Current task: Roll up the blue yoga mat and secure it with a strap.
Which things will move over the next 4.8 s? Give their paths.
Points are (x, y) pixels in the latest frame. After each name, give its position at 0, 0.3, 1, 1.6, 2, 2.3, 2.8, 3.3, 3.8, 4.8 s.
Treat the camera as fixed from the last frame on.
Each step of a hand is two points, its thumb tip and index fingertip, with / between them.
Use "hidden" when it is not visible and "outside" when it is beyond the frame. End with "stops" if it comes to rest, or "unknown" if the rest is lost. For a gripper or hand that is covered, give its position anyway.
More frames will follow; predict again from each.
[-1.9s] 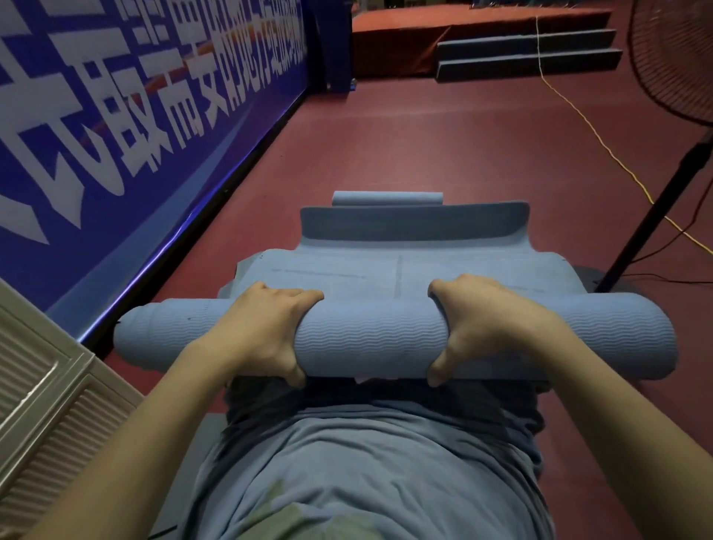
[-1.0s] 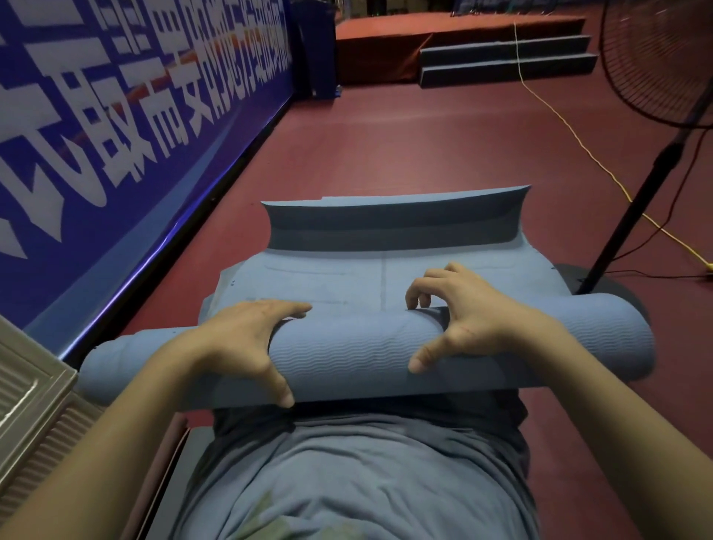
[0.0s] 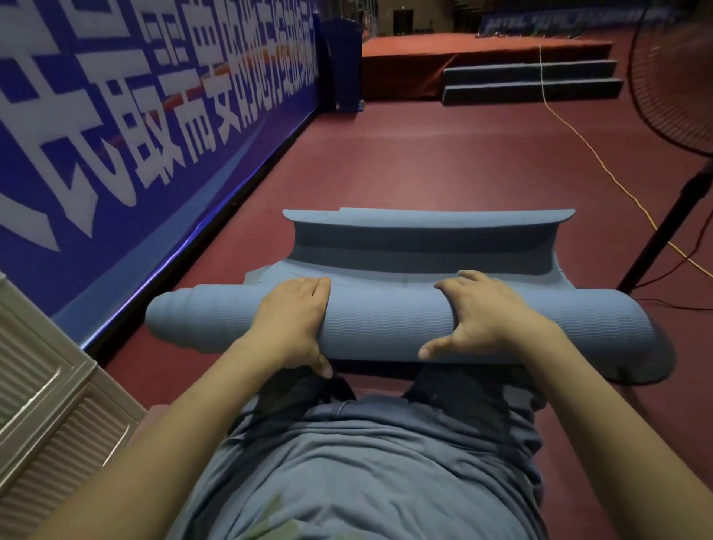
blue yoga mat: (390, 323) (387, 325) (376, 371) (378, 352) (378, 345) (371, 337) (373, 346) (373, 362) (364, 347) (365, 321)
left hand: (334, 379)/(329, 280) (323, 374)/(325, 306) (300, 424)/(316, 364) (312, 364)/(342, 315) (317, 346)/(345, 307) (336, 390)/(334, 291) (330, 403)/(332, 331) (329, 419)/(339, 339) (336, 385)/(342, 280) (337, 383)/(328, 282)
right hand: (417, 354)/(438, 298) (412, 348)/(438, 304) (416, 357)/(424, 337) (410, 300)/(451, 317) (417, 286)/(455, 314) (412, 275)/(442, 300) (408, 289)/(450, 316) (412, 286)/(435, 285) (445, 299)/(460, 302) (417, 264)/(444, 294)

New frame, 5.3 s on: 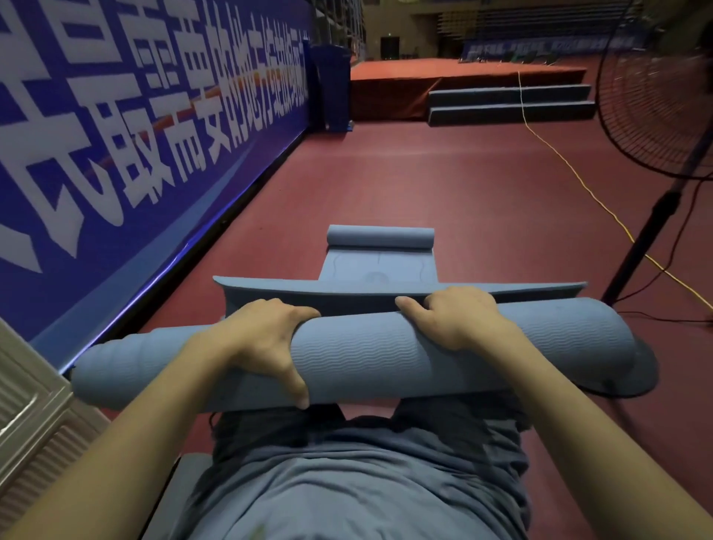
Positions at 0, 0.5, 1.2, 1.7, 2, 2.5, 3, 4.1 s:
blue yoga mat: (356, 356) (356, 357) (356, 334) (360, 346) (354, 350) (344, 317) (328, 269) (354, 319)
left hand: (309, 405)/(324, 329) (304, 382)/(320, 322) (315, 383)/(317, 286) (312, 387)/(320, 325) (304, 375)/(315, 340) (321, 369)/(292, 405) (312, 294)/(315, 281) (345, 375)/(331, 326)
right hand: (400, 299)/(435, 325) (410, 299)/(433, 323) (411, 280)/(424, 305) (407, 288)/(429, 305) (383, 314)/(402, 307) (368, 345)/(360, 277) (378, 312)/(381, 236) (365, 314)/(388, 225)

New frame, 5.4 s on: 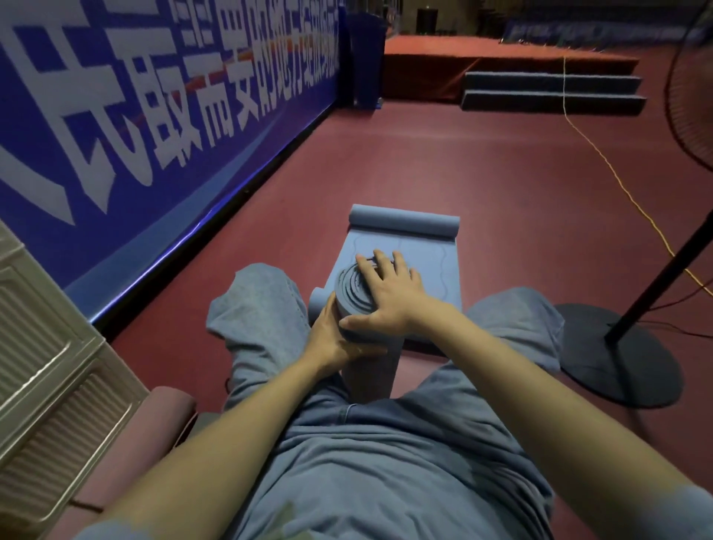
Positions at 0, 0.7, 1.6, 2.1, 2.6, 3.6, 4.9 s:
blue yoga mat: (370, 334) (352, 332) (393, 336) stops
black elastic loop strap: hidden hidden (269, 382) (269, 382) (269, 382) (292, 312) (366, 248)
black elastic loop strap: hidden (237, 386) (237, 386) (237, 386) (237, 386) (288, 313) (323, 294)
left hand: (385, 353)/(358, 289) (353, 345)/(344, 293) outside (255, 407)/(252, 400) (275, 387)/(268, 399) (282, 309)/(284, 306) (325, 249)/(327, 279)
right hand: (342, 320)/(360, 256) (335, 336)/(371, 313) (193, 373)/(200, 374) (202, 369)/(219, 371) (302, 284)/(310, 290) (315, 279)/(319, 283) (414, 224)/(400, 204)

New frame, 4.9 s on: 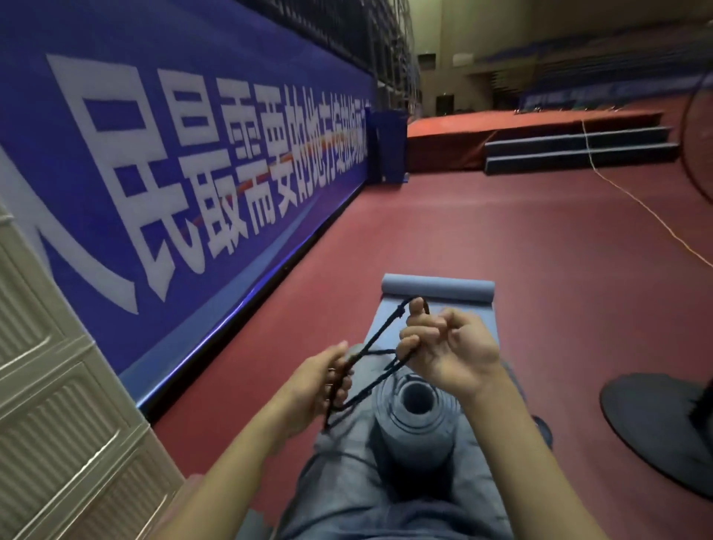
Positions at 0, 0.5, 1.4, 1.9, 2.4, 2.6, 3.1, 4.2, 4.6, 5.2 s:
blue yoga mat: (416, 434) (416, 434) (416, 434) (416, 434) (416, 434) (416, 434) (416, 434) (416, 434) (416, 434) (410, 317)
black elastic loop strap: (384, 340) (440, 424) (415, 396) (412, 413) (415, 357) (411, 358) (441, 400) (422, 436) (423, 463) (400, 392)
black elastic loop strap: (343, 390) (345, 466) (354, 519) stops
left hand: (346, 342)/(348, 372) (395, 518)/(364, 535) (355, 417)/(341, 425) (343, 438)/(346, 424) (373, 371)/(384, 369) (369, 371)/(379, 384) (383, 395)/(380, 408) (387, 409)/(375, 410) (388, 434)/(383, 440) (428, 413)/(386, 378)
right hand: (422, 323)/(408, 304) (367, 415)/(378, 360) (474, 394)/(468, 384) (468, 449)/(455, 373) (463, 382)/(451, 358) (451, 370)/(453, 357) (490, 400)/(482, 392) (472, 426)/(478, 429) (465, 445)/(470, 451) (431, 422)/(418, 405)

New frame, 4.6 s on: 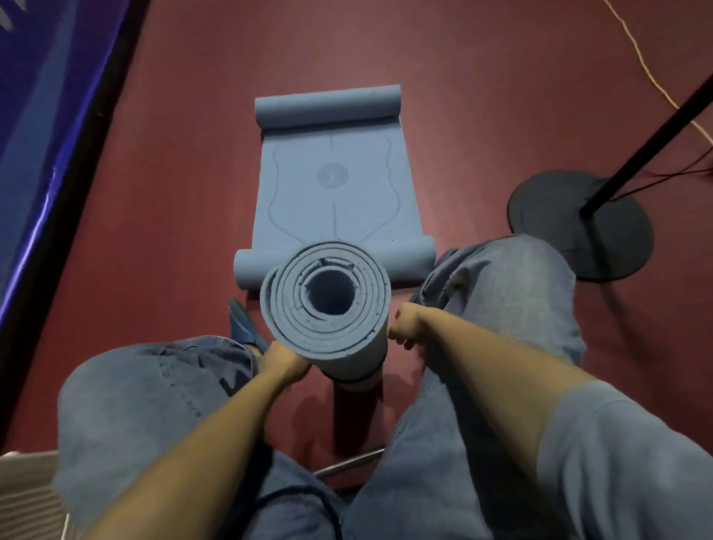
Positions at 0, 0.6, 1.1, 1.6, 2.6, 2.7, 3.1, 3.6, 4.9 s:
blue yoga mat: (340, 328) (301, 278) (310, 163) (152, 207) (115, 524) stops
blue yoga mat with printed lines: (333, 181) (333, 181) (333, 181) (333, 181) (333, 181) (333, 181) (333, 181) (323, 145) (287, 185)
black elastic loop strap: (356, 379) (313, 326) (294, 214) (98, 283) outside stops
left hand: (310, 357)/(306, 362) (354, 340)/(290, 302) (322, 214)/(268, 155) (132, 287)/(74, 209) (142, 370)/(136, 378) (188, 282)/(189, 288) (344, 289)/(340, 286) (317, 250)/(313, 239) (267, 237)/(280, 217)
right hand: (398, 342)/(404, 344) (359, 346)/(338, 324) (346, 336)/(334, 312) (347, 308)/(343, 311) (334, 295)/(332, 298) (342, 279)/(344, 283) (361, 257)/(368, 263) (321, 220)/(326, 222) (348, 252)/(375, 223)

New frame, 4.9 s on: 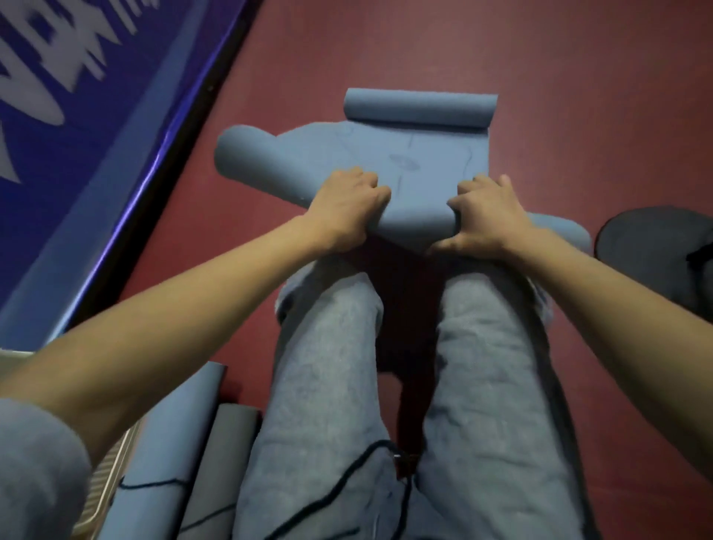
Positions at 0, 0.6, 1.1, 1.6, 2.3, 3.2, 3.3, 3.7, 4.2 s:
blue yoga mat with printed lines: (403, 173) (424, 235) (404, 359) (406, 355) (398, 433) (390, 419) (392, 416) (389, 405) (389, 396)
left hand: (352, 222)/(368, 205) (333, 307)/(326, 289) outside (268, 539)/outside outside outside outside outside outside
right hand: (429, 252)/(463, 227) (465, 319)/(473, 302) outside outside outside outside outside outside outside

